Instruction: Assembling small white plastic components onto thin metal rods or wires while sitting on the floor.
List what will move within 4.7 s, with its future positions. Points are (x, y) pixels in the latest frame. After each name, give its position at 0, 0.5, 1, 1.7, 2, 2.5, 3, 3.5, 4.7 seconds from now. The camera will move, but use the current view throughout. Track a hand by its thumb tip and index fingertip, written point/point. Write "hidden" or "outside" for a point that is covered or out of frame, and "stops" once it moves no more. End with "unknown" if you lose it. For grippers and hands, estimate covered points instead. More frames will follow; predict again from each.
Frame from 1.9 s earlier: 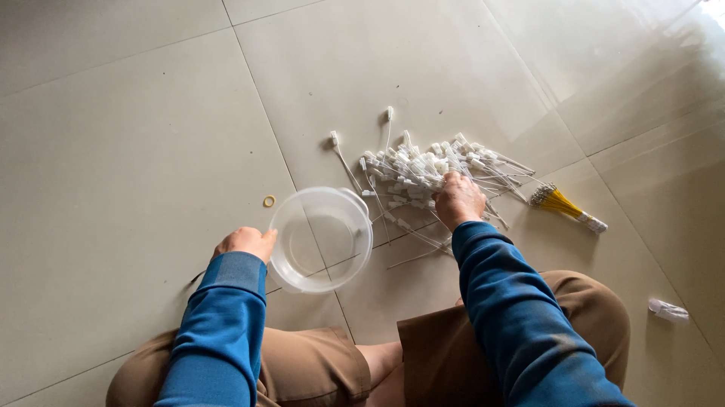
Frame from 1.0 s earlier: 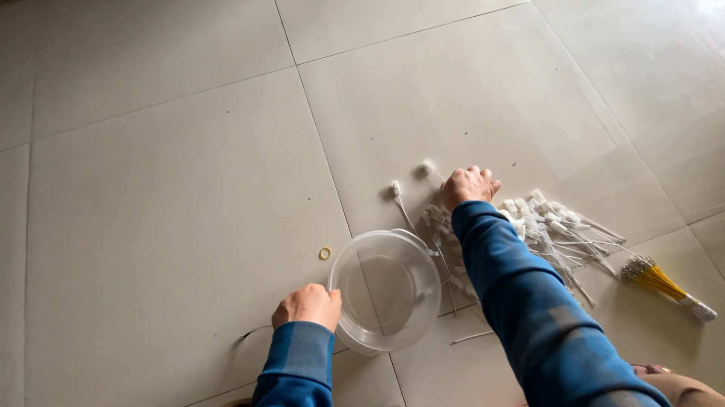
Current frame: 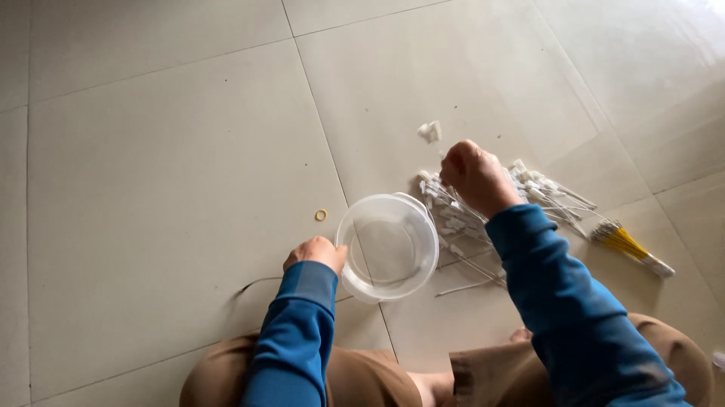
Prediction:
bundle of yellow wires: (630, 246) (630, 246) (630, 246) (630, 246) (630, 246) (630, 246) (630, 246) (637, 251) (438, 270)
white paper wrapper: (658, 267) (658, 267) (658, 267) (658, 267) (658, 267) (658, 267) (658, 267) hidden (421, 210)
large yellow rubber band: (649, 260) (649, 260) (649, 260) (649, 260) (649, 260) (649, 260) hidden hidden (419, 221)
small white plastic pieces: hidden hidden (284, 271) (408, 329) (460, 353) hidden hidden hidden hidden
left hand: (340, 251)/(329, 258) (334, 254)/(316, 261) (262, 245)/(285, 240) (454, 374)/(448, 350) (427, 361)/(414, 341) (392, 315)/(382, 292) (407, 316)/(403, 294) (398, 298)/(403, 284) (441, 259)/(451, 258)
right hand: (440, 168)/(448, 166) (453, 221)/(451, 209) (491, 223)/(493, 212) (440, 323)/(425, 313) (468, 331)/(457, 336) outside outside (645, 264)/(651, 255) (460, 246)/(468, 239)

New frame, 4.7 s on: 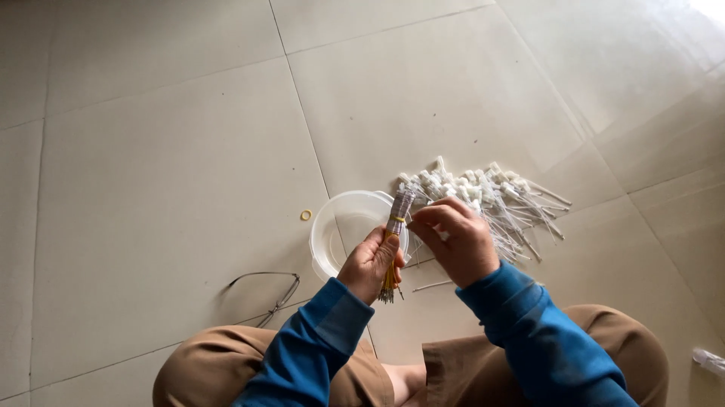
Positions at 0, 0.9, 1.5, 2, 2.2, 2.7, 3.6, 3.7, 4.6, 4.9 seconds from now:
bundle of yellow wires: (393, 245) (388, 237) (374, 233) (395, 238) (381, 237) (379, 236) (390, 245) (385, 247) (401, 260) (401, 262)
white paper wrapper: (400, 209) (401, 212) (374, 197) (409, 202) (389, 201) (383, 200) (397, 208) (391, 211) (415, 223) (414, 224)
large yellow rubber band: (398, 219) (395, 222) (388, 211) (422, 206) (392, 227) (409, 214) (612, 233) (617, 240) (591, 283) (591, 283)
left hand: (393, 234)/(405, 235) (391, 236)/(387, 220) (369, 220)/(383, 234) (392, 236)/(405, 229) (383, 224)/(394, 227) (378, 224)/(394, 229) (389, 236)/(402, 235) (388, 237)/(399, 234) (408, 255)/(412, 252) (400, 249)/(411, 254)
right hand: (408, 221)/(414, 213) (410, 233)/(413, 227) (411, 224)/(412, 217) (440, 199)/(434, 201) (408, 239)/(402, 238) (434, 209)/(429, 211) (614, 236)/(616, 235) (623, 243)/(625, 240) (423, 225)/(423, 227) (426, 223)/(421, 223)

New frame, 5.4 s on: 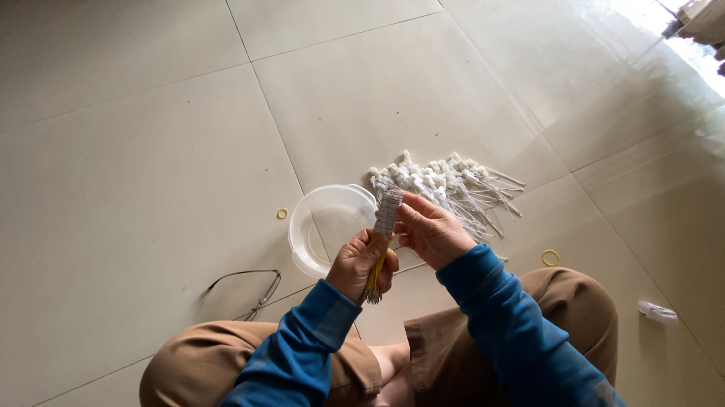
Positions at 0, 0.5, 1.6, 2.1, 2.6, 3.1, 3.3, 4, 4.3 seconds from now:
bundle of yellow wires: (379, 245) (384, 242) (384, 251) (349, 240) (34, 387) (171, 330) (210, 314) (308, 274) (307, 239)
white paper wrapper: (387, 211) (396, 210) (651, 200) (654, 345) (658, 364) stops
left hand: (379, 234)/(383, 238) (388, 231)/(387, 235) (392, 247)/(398, 253) (351, 235)/(363, 234) (85, 379)/(123, 327) outside/(367, 406) outside (307, 284)/(302, 278) (303, 248)/(301, 250)
right hand: (396, 204)/(393, 193) (406, 206)/(408, 208) (677, 198)/(679, 199) (682, 319)/(691, 316) (426, 311)/(422, 301) (342, 345)/(354, 347) outside/(318, 406) (399, 242)/(392, 233) (395, 223)/(393, 209)

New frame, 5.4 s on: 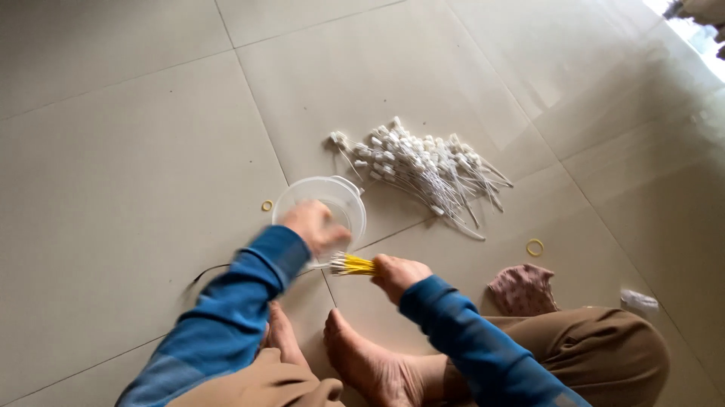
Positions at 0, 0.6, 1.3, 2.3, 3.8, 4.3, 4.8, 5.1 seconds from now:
clear round plastic container: (321, 219) (400, 259) (530, 234) stops
bundle of yellow wires: (368, 267) (429, 240) (455, 243) (519, 225) (530, 211) (466, 267) (518, 226) (548, 241)
white connector with wires: (339, 140) (339, 140) (339, 140) (339, 140) (339, 140) (339, 140) (344, 155) (330, 170)
left hand: (343, 236)/(327, 225) (363, 269)/(349, 233) (275, 247)/(275, 223) (243, 373)/(255, 344) (396, 291)/(390, 275) (340, 179)/(351, 167) (338, 160)/(339, 160) (326, 175)/(325, 176)
right hand: (372, 279)/(378, 269) (424, 257)/(429, 248) (453, 247)/(458, 237) (530, 238)/(523, 229) (522, 228)/(517, 217) (464, 275)/(459, 270) (511, 230)/(511, 223) (565, 236)/(560, 246)

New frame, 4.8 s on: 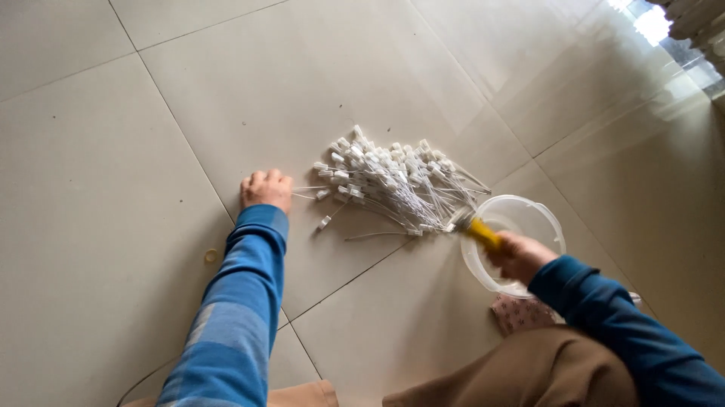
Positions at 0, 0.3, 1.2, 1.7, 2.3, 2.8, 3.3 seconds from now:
bundle of yellow wires: (489, 237) (518, 242) (531, 278) stops
white connector with wires: (285, 189) (270, 212) (338, 315) (285, 310) (303, 317) (286, 292) (115, 273)
white connector with wires: (322, 194) (318, 186) (327, 215) (334, 236) (333, 251) (374, 230) (374, 230)
left hand: (280, 190)/(282, 188) (268, 212)/(266, 211) (332, 297)/(332, 289) (303, 287)/(293, 270) (307, 283)/(304, 274) (277, 268)/(277, 270) (110, 251)/(125, 258)
right hand: (486, 250)/(484, 240) (536, 240)/(530, 249) (381, 314)/(374, 288) (351, 290)/(348, 286) (348, 300)/(345, 292) (427, 248)/(427, 226) (485, 249)/(477, 239)

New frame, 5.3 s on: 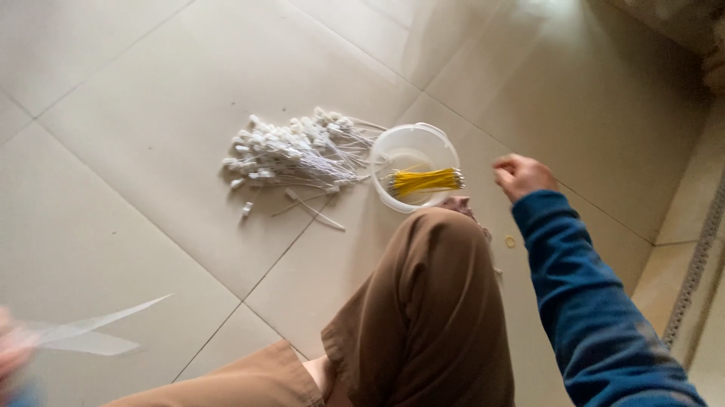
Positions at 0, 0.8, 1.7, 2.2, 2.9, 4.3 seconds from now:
white connector with wires: hidden (229, 249) (214, 244) (198, 240) stops
single yellow wire: hidden hidden (414, 152) (355, 177) (211, 235) (213, 234)
right hand: (497, 176)/(493, 171) (394, 174)/(399, 172) (401, 141)/(399, 146) (203, 212)/(203, 204) (224, 229)/(221, 225) (227, 232)/(225, 227)

